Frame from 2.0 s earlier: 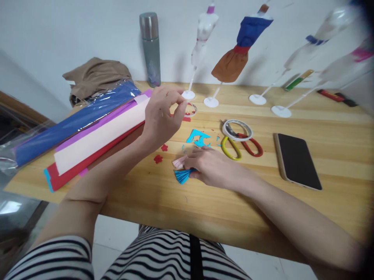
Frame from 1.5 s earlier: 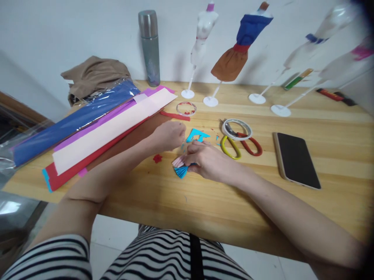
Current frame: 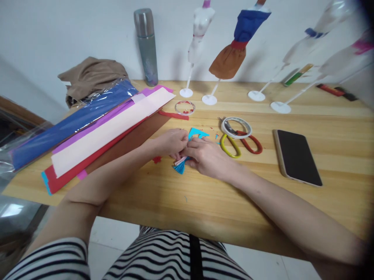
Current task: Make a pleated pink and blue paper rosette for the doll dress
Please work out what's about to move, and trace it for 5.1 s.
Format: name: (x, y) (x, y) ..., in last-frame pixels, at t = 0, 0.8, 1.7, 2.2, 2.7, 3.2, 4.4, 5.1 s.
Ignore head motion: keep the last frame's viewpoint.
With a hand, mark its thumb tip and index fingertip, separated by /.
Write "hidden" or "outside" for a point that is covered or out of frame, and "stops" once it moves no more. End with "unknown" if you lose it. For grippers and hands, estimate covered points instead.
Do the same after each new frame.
blue pleated paper: (181, 166) (184, 149) (195, 136) (197, 134) (203, 130) (203, 128) stops
pink pleated paper: (179, 161) (186, 144) (196, 131) (196, 130) (203, 124) (200, 122) (202, 121) (203, 119)
left hand: (184, 146)/(183, 148) (186, 128)/(185, 131) (200, 111)/(196, 117) (203, 135)/(200, 105) (204, 125)/(194, 101) (202, 123)/(189, 100) (197, 121)/(190, 108) (203, 123)/(192, 109)
right hand: (184, 159)/(181, 160) (191, 149)/(189, 149) (203, 136)/(202, 138) (203, 134)/(202, 137) (200, 129)/(202, 118) (203, 126)/(206, 118) (198, 130)/(206, 128) (195, 131)/(208, 126)

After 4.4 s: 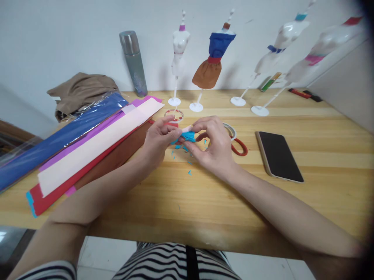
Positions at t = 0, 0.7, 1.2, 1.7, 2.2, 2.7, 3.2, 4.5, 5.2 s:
pink pleated paper: (186, 130) (187, 129) (187, 129) (186, 126) (187, 129) (190, 132) (190, 137) (190, 135) (189, 140)
left hand: (182, 131)/(175, 118) (187, 132)/(177, 119) (186, 132)/(177, 119) (185, 129)/(175, 119) (185, 132)/(177, 121) (188, 135)/(181, 124) (189, 138)/(184, 126) (192, 150)/(197, 115) (184, 143)/(196, 116)
right hand: (183, 139)/(190, 136) (181, 140)/(192, 135) (184, 138)/(194, 137) (189, 136)/(190, 134) (185, 138)/(194, 136) (183, 141)/(186, 123) (181, 142)/(187, 138) (196, 141)/(198, 145) (192, 144)/(193, 147)

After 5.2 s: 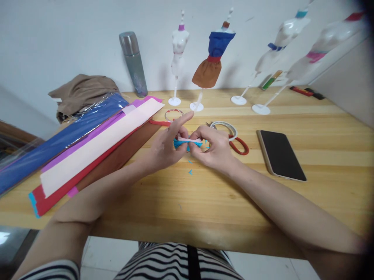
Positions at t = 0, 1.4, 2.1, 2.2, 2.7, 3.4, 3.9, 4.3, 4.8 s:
blue pleated paper: (188, 143) (187, 142) (187, 142) (187, 142) (184, 140) (180, 138) (186, 137) (189, 138) (192, 143)
pink pleated paper: (189, 140) (188, 138) (188, 138) (188, 137) (189, 136) (188, 133) (188, 130) (189, 132) (191, 136)
thin strip of tape: (198, 103) (195, 103) (197, 105) (197, 104) (198, 103) (187, 98) (187, 97) (195, 101) (204, 109)
left hand: (185, 142)/(197, 116) (184, 141)/(191, 115) (183, 141)/(194, 116) (182, 141)/(194, 116) (183, 139)/(196, 117) (176, 136)/(185, 110) (178, 134)/(186, 109) (182, 137)/(191, 113) (186, 141)/(200, 118)
right hand: (192, 143)/(194, 147) (190, 142)/(191, 146) (190, 141)/(192, 144) (189, 142)/(190, 142) (192, 139)/(191, 136) (179, 145)/(184, 148) (190, 136)/(193, 145) (194, 130)/(199, 145) (194, 130)/(202, 144)

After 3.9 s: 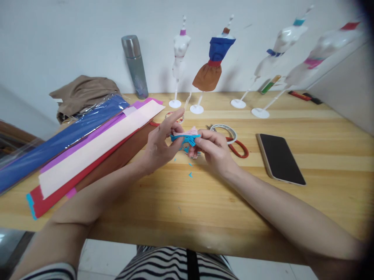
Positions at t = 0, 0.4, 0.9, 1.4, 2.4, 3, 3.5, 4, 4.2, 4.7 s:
blue pleated paper: (187, 139) (190, 141) (192, 146) (191, 145) (188, 140) (187, 144) (186, 141) (185, 136) (184, 135) (183, 138)
pink pleated paper: (189, 132) (190, 135) (191, 139) (192, 139) (194, 145) (192, 150) (189, 147) (184, 143) (187, 142) (187, 137)
thin strip of tape: (188, 100) (196, 104) (205, 112) (200, 106) (200, 107) hidden hidden hidden hidden (186, 107)
left hand: (179, 137)/(187, 112) (183, 140)/(192, 116) (186, 144)/(201, 121) (184, 141)/(197, 118) (191, 148)/(196, 120) (187, 146)/(192, 126) (187, 142)/(185, 123) (187, 141)/(183, 121) (188, 144)/(183, 119) (185, 140)/(183, 117)
right hand: (190, 138)/(193, 148) (194, 132)/(200, 148) (195, 133)/(202, 147) (200, 131)/(198, 130) (194, 143)/(193, 137) (188, 144)/(189, 143) (186, 140)/(186, 140) (185, 145)/(189, 141) (186, 140)/(191, 140) (190, 140)/(191, 143)

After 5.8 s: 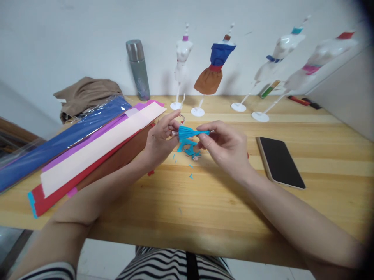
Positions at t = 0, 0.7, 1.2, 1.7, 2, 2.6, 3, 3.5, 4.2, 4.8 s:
blue pleated paper: (192, 133) (193, 139) (194, 142) (190, 144) (189, 148) (182, 153) (181, 148) (186, 148) (189, 147) (190, 147)
pink pleated paper: (176, 134) (178, 135) (184, 134) (182, 131) (183, 130) (181, 131) (182, 133) (186, 139) (190, 139) (189, 137)
thin strip of tape: (183, 102) (184, 104) (183, 103) (178, 103) (188, 100) hidden hidden hidden hidden (200, 104)
left hand: (185, 137)/(181, 113) (188, 139)/(181, 115) (186, 138)/(180, 114) (183, 134)/(177, 114) (179, 134)/(184, 111) (181, 135)/(177, 126) (181, 138)/(179, 129) (181, 143)/(181, 132) (188, 136)/(184, 126) (189, 142)/(196, 119)
right hand: (195, 135)/(197, 134) (193, 138)/(198, 131) (196, 139)/(203, 135) (194, 148)/(196, 140) (192, 146)/(196, 142) (188, 153)/(190, 145) (185, 150)/(189, 143) (188, 148)/(182, 134) (188, 142)/(191, 141) (188, 140)/(193, 141)

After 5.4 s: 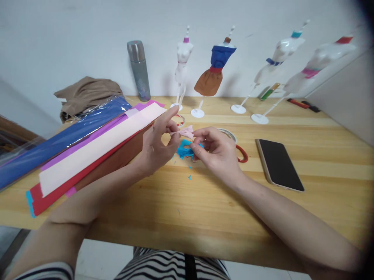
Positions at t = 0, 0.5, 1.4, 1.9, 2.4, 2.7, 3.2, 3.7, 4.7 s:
blue pleated paper: (187, 150) (182, 155) (186, 144) (186, 145) (185, 145) (185, 146) (182, 151) (190, 144) (194, 147)
thin strip of tape: (182, 96) (182, 96) (178, 96) (180, 109) hidden hidden hidden hidden hidden
left hand: (176, 134)/(179, 109) (171, 131)/(178, 109) (173, 131)/(176, 109) (178, 139)/(179, 120) (178, 138)/(178, 123) (178, 139)/(179, 124) (176, 137)/(177, 121) (183, 142)/(184, 125) (190, 146)/(194, 131)
right hand: (188, 144)/(193, 138) (186, 150)/(185, 145) (187, 149)/(192, 142) (185, 147)/(191, 142) (181, 151)/(188, 142) (186, 145)/(189, 145) (188, 149)/(188, 153) (193, 140)/(194, 142) (195, 140)/(195, 141)

